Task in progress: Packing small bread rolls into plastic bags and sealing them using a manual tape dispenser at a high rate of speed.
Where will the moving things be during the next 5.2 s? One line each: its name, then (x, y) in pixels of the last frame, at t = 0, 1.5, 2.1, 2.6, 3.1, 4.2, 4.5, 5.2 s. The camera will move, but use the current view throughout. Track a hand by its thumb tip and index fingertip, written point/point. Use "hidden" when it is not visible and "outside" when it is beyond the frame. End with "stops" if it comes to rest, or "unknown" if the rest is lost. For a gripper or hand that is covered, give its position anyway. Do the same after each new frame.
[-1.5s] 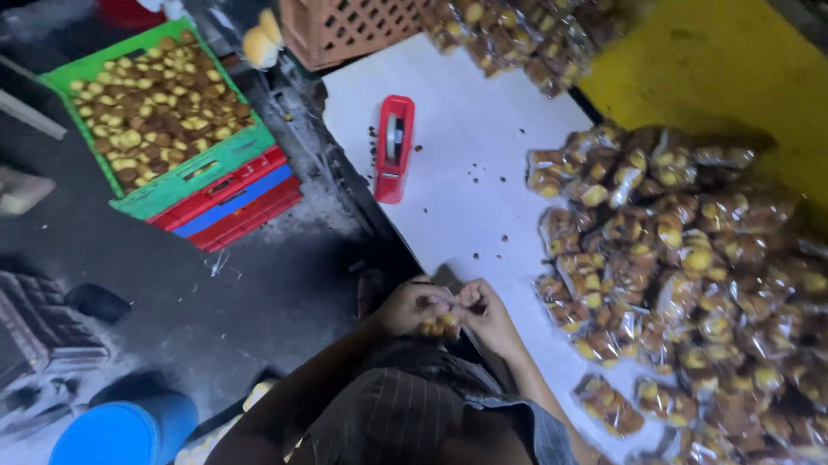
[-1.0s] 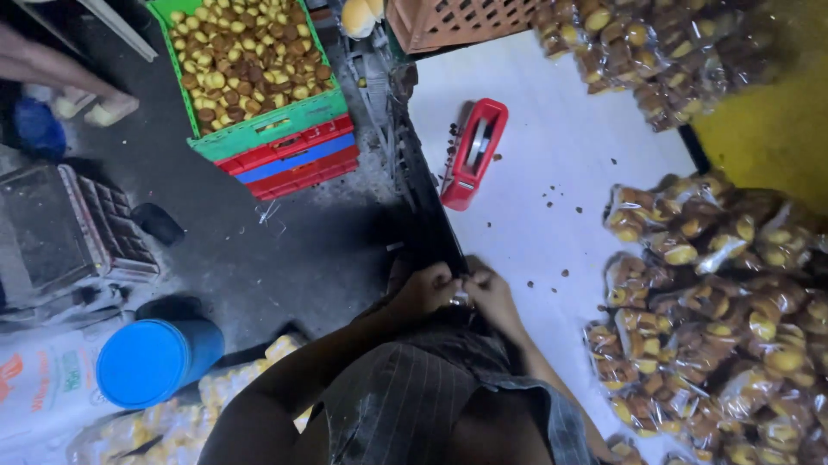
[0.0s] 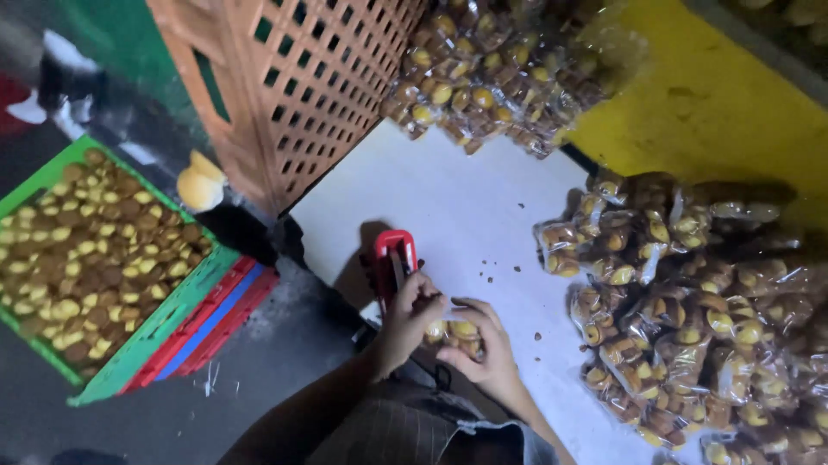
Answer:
clear bag of bread rolls: hidden outside outside (450, 415) (425, 372) hidden hidden hidden
clear bag of bread rolls: hidden hidden hidden hidden hidden (544, 303) outside outside
left hand: (442, 299)/(428, 298) (578, 446)/(569, 443) outside/(501, 441) (431, 395)/(421, 400) (410, 348)/(402, 348) (536, 285)/(533, 282) (528, 423)/(529, 420) outside/(485, 464)
right hand: (439, 357)/(453, 313) outside outside (434, 353)/(445, 324) (441, 360)/(444, 365) (558, 356)/(562, 303) outside/(526, 460) outside

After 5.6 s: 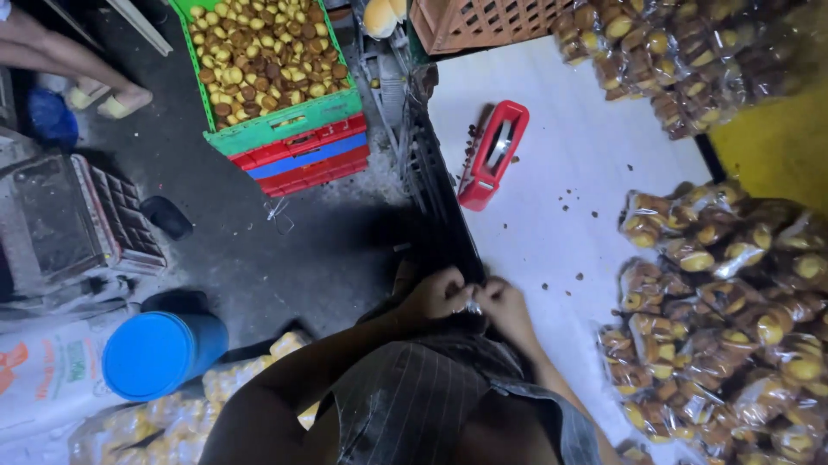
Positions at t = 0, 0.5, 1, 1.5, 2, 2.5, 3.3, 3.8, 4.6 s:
clear bag of bread rolls: (471, 307) (460, 234) (560, 191) (677, 304) hidden hidden hidden hidden hidden
clear bag of bread rolls: hidden hidden hidden (748, 21) (540, 282) (503, 339) (472, 297) (464, 213) (760, 299)
left hand: (472, 294)/(461, 290) (457, 216)/(447, 213) (571, 181)/(562, 178) (749, 11)/(751, 16) (569, 246)/(590, 229) (510, 332)/(506, 322) (475, 278)/(463, 281) (455, 192)/(454, 181) (679, 33)/(666, 20)
right hand: (473, 291)/(482, 302) (490, 213)/(495, 212) (579, 196)/(581, 198) (654, 297)/(692, 297) (564, 287)/(555, 290) (528, 321)/(533, 306) (473, 277)/(479, 295) (487, 198)/(488, 200) (698, 302)/(730, 319)

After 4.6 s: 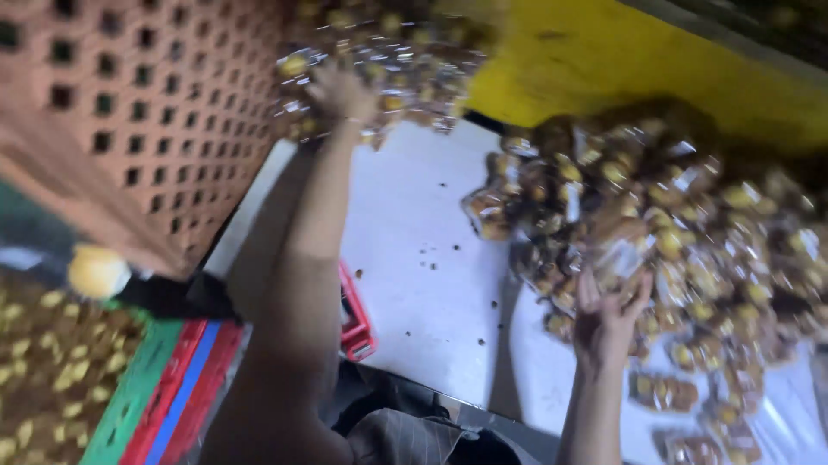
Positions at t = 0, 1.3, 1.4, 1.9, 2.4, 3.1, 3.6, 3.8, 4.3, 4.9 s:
clear bag of bread rolls: hidden outside outside (427, 423) (396, 381) (423, 419) outside (492, 460) (457, 408) hidden
left hand: (370, 74)/(350, 71) outside/(478, 446) outside/(464, 452) (415, 420)/(409, 433) (390, 378)/(395, 366) (411, 413)/(423, 408) (483, 456)/(467, 453) (484, 450)/(465, 434) (465, 410)/(457, 411) (297, 117)/(290, 105)
right hand: (587, 291)/(614, 281) (490, 463)/(481, 448) outside (417, 399)/(433, 396) (349, 328)/(350, 327) (429, 409)/(420, 379) (488, 459)/(474, 431) (490, 450)/(476, 419) (467, 385)/(451, 371) (612, 299)/(636, 284)

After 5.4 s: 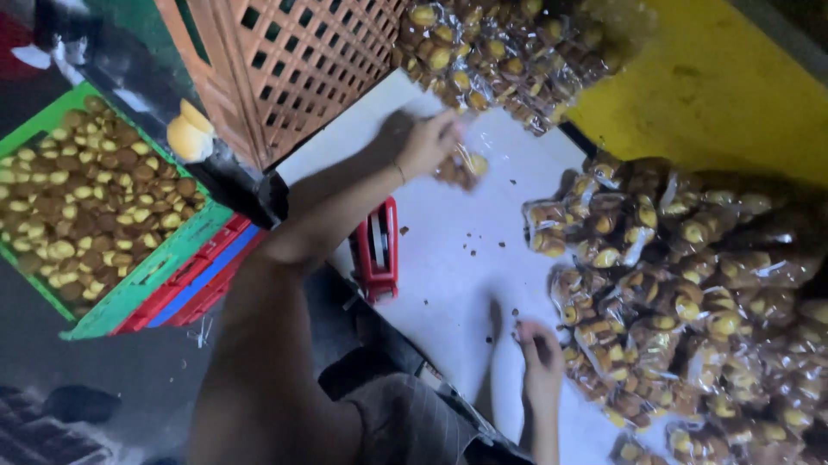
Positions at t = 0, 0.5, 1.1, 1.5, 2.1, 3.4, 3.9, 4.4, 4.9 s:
clear bag of bread rolls: (462, 161) (485, 374) (485, 459) (463, 441) (406, 384) hidden hidden hidden hidden
clear bag of bread rolls: hidden hidden hidden hidden hidden hidden (469, 367) (488, 433) (447, 441)
left hand: (458, 138)/(456, 135) (484, 368)/(483, 348) (493, 434)/(486, 421) (471, 433)/(465, 405) (390, 365)/(378, 370) unknown
right hand: (526, 333)/(528, 327) (505, 367)/(501, 360) (499, 436)/(498, 429) (474, 431)/(475, 406) (395, 308)/(407, 286) (580, 408)/(596, 394) (482, 368)/(483, 359) (490, 400)/(500, 388) (453, 431)/(449, 428)

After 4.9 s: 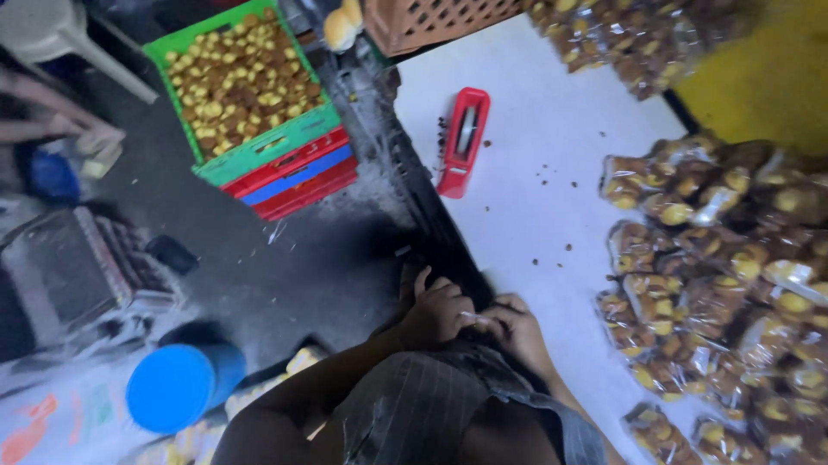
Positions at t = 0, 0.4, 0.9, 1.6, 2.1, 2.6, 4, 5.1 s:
clear bag of bread rolls: (474, 325) (456, 263) (464, 180) outside hidden hidden hidden hidden
clear bag of bread rolls: hidden hidden hidden (579, 76) (553, 252) (506, 317) (447, 194) hidden
left hand: (477, 320)/(466, 313) (451, 245)/(438, 246) (457, 163)/(457, 150) (592, 57)/(569, 63) (589, 217)/(579, 211) (512, 312)/(513, 304) (442, 175)/(433, 170) (623, 77)/(625, 52)
right hand: (482, 318)/(479, 316) (457, 191)/(476, 184) (479, 171)/(478, 182) (757, 350)/(787, 361) (570, 250)/(579, 238) (523, 299)/(522, 288) (471, 172)/(471, 181) (585, 267)/(590, 262)

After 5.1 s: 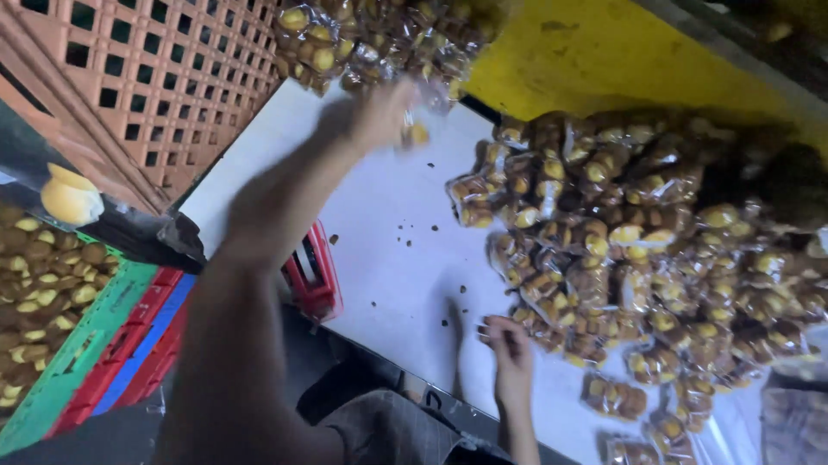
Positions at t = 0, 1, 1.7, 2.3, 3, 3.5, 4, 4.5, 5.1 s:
clear bag of bread rolls: (414, 123) (448, 434) (372, 401) (352, 303) hidden hidden hidden hidden hidden
clear bag of bread rolls: hidden hidden hidden hidden hidden hidden (368, 85) (264, 257) (386, 312)
clear bag of bread rolls: hidden hidden hidden hidden hidden hidden hidden outside (361, 119)
left hand: (423, 133)/(411, 110) (450, 425)/(447, 409) (354, 390)/(341, 389) (351, 295)/(344, 301) outside outside (369, 48)/(379, 37) (222, 225)/(228, 217) (345, 307)/(340, 297)
right hand: (494, 331)/(495, 321) (450, 409)/(452, 391) (322, 317)/(328, 305) (363, 288)/(354, 273) (522, 361)/(519, 349) (499, 376)/(496, 369) (416, 201)/(423, 184) outside/(435, 2) (408, 288)/(397, 263)

